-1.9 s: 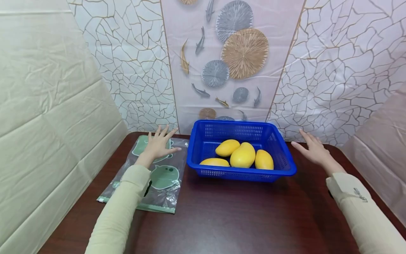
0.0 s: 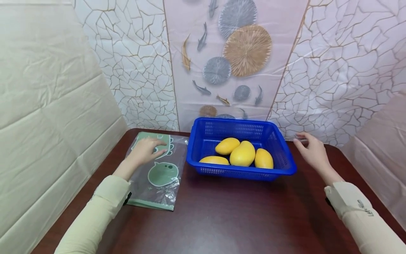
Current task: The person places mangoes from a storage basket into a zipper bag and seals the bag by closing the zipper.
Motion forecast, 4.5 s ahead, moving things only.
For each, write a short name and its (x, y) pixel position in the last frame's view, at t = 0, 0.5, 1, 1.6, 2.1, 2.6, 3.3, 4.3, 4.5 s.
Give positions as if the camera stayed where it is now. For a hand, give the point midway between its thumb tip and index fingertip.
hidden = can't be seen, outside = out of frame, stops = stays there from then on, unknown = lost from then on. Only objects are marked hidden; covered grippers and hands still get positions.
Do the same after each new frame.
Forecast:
clear zipper bag with green cartoon print: (148, 168) (148, 168) (148, 168) (151, 167) (155, 164) (155, 162) (156, 162) (157, 160) (158, 159)
left hand: (171, 147) (163, 155) (155, 177) (153, 191) (160, 187) (152, 185) (138, 193) (142, 181) (143, 182)
right hand: (298, 136) (293, 140) (282, 144) (271, 151) (255, 159) (234, 166) (215, 180) (193, 194) (188, 193)

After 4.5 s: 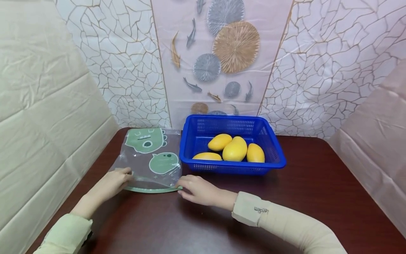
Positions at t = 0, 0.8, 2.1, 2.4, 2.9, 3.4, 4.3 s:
left hand: (135, 182) (140, 172) (140, 177) (138, 171) (134, 166) stops
right hand: (181, 190) (171, 180) (173, 162) (172, 164) (173, 169) (177, 173) (179, 174)

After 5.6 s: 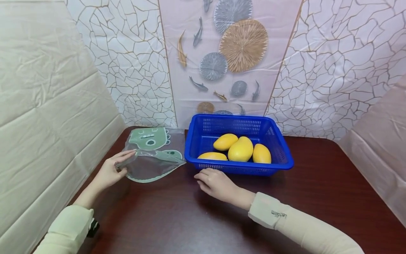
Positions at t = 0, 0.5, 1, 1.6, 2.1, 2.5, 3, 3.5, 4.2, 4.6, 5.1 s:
right hand: (201, 179) (213, 172) (222, 162) (235, 155) (244, 154) (252, 154) (258, 154) (258, 154) (259, 153) (261, 155) (258, 153)

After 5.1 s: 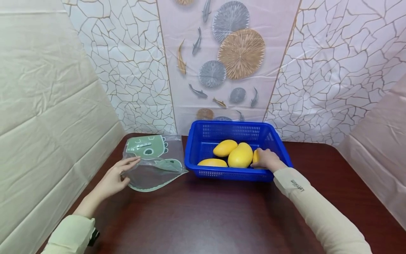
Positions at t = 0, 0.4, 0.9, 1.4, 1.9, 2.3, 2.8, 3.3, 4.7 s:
yellow mango: (259, 159) (258, 159) (258, 158) (260, 154) (258, 151) (259, 148) (258, 146) (254, 146) (225, 152)
right hand: (258, 158) (256, 159) (256, 156) (258, 153) (256, 151) (259, 149) (259, 145) (256, 144) (227, 151)

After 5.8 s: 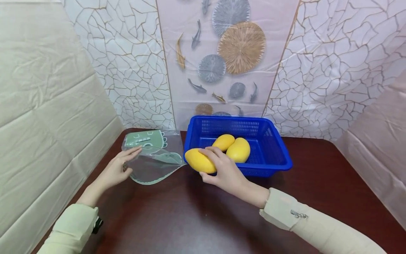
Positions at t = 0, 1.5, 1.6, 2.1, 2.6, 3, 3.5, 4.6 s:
yellow mango: (201, 161) (185, 180) (183, 180) (172, 184) (170, 184) (173, 183) (169, 183) (164, 186)
left hand: (141, 158) (140, 164) (140, 164) (142, 163) (145, 165) stops
right hand: (204, 161) (187, 179) (184, 180) (175, 184) (171, 183) (174, 184) (171, 183) (172, 188)

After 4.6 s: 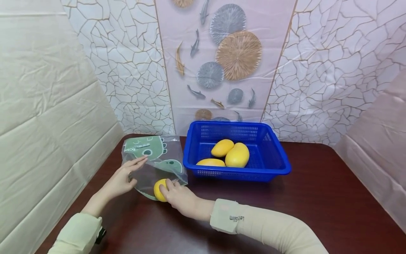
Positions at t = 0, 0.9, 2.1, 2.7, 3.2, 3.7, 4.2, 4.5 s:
yellow mango: (164, 190) (161, 183) (168, 169) (172, 161) stops
right hand: (171, 192) (162, 187) (163, 174) (171, 167) (169, 170) (166, 172) (167, 180) (168, 183)

